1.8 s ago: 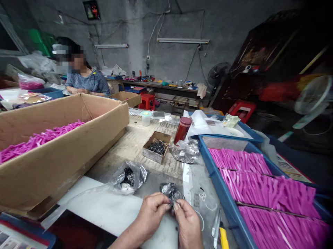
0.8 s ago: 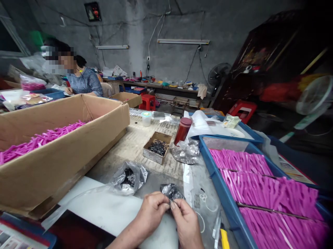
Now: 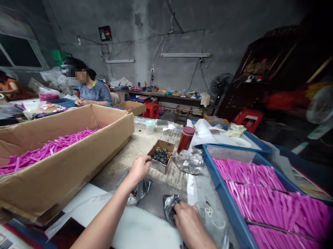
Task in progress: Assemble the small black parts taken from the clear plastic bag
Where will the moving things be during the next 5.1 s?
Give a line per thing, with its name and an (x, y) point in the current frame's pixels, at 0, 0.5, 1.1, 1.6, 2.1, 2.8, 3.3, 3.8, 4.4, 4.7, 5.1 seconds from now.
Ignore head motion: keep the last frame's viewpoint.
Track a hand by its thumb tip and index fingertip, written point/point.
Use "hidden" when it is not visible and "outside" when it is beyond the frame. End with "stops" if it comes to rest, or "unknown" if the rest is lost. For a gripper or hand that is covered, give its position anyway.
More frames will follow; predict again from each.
small black part: hidden hidden hidden (154, 190) (162, 200) (175, 209) (174, 207) (176, 209) (177, 212) stops
left hand: (150, 162)/(154, 162) (135, 189)/(136, 192) (131, 180)/(134, 182) (152, 193)/(156, 191) (161, 202)/(163, 205) (172, 210)/(176, 215) (174, 207)/(175, 207) (175, 208)/(175, 210) (174, 212)/(176, 217) (174, 211)/(177, 218) (174, 213)/(177, 220)

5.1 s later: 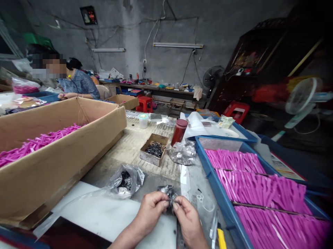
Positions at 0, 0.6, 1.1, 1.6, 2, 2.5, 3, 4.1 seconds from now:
small black part: (171, 203) (171, 204) (171, 204) (171, 204) (171, 204) (172, 205) (172, 205) (160, 180)
left hand: (167, 203)/(171, 209) (168, 204)/(170, 208) (167, 205)/(170, 210) (168, 207)/(169, 211) (167, 207)/(170, 212) (168, 208)/(171, 214) (168, 208)/(173, 213) (160, 182)/(160, 185)

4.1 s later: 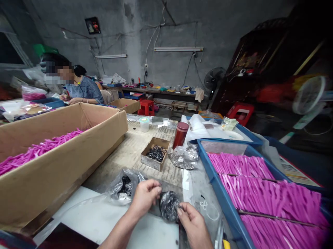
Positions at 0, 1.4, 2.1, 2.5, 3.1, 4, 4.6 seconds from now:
small black part: hidden hidden (132, 179) (144, 186) (167, 201) (172, 203) (173, 205)
left hand: (161, 188)/(161, 191) (127, 188)/(130, 192) (130, 183)/(135, 180) (144, 189)/(145, 188) (168, 204)/(165, 208) (172, 204)/(170, 204) (173, 207)/(171, 209)
right hand: (176, 208)/(175, 211) (171, 208)/(166, 212) (172, 209)/(169, 215) (173, 208)/(169, 213) (174, 206)/(173, 213) stops

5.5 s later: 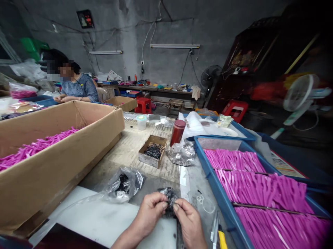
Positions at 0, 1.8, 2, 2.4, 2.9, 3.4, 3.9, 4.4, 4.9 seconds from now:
small black part: (170, 203) (149, 148) hidden hidden hidden hidden hidden hidden hidden
small black part: hidden hidden hidden hidden hidden (138, 180) (154, 191) (161, 197) (160, 192)
left hand: (168, 204)/(168, 209) (147, 151)/(150, 154) (138, 157)/(141, 161) (123, 184)/(126, 189) (126, 187)/(129, 190) (137, 184)/(140, 180) (155, 194)/(155, 193) (162, 201)/(163, 200) (162, 195)/(162, 196)
right hand: (173, 205)/(172, 211) (170, 205)/(168, 205) unknown

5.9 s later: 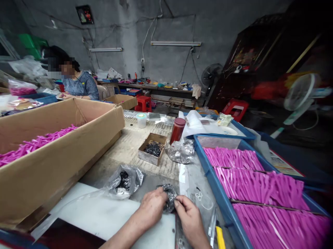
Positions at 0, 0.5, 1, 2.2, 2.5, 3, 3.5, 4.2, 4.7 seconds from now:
small black part: (166, 194) (166, 197) (167, 199) (170, 202) (170, 202) (171, 201) (171, 202) (171, 202) (153, 160)
left hand: (163, 201)/(167, 205) (164, 198)/(165, 202) (167, 200)/(167, 204) (168, 201)/(167, 207) (168, 201)/(167, 208) (170, 201)/(168, 207) (169, 201)/(169, 207) (169, 201)/(170, 208) (154, 161)/(156, 164)
right hand: (174, 201)/(172, 203) (173, 203)/(171, 206) (173, 203)/(172, 207) (174, 204)/(173, 210) (174, 204)/(173, 209) (175, 203)/(174, 209) (174, 204)/(174, 209) (173, 204)/(172, 209) (175, 200)/(172, 201)

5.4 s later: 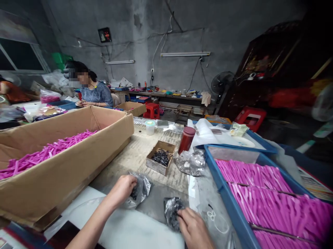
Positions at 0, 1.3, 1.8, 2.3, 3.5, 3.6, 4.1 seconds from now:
small black part: hidden hidden hidden (157, 198) (180, 212) (181, 214) (180, 215)
left hand: (135, 183)/(137, 190) (130, 189)/(133, 194) (131, 186)/(134, 191) (158, 202)/(157, 200) (183, 222)/(182, 213) (182, 222)/(182, 217) (179, 222)/(178, 223)
right hand: (179, 218)/(174, 218) (177, 215)/(174, 221) (177, 216)/(174, 218) (177, 215)/(175, 218) (184, 215)/(182, 214) stops

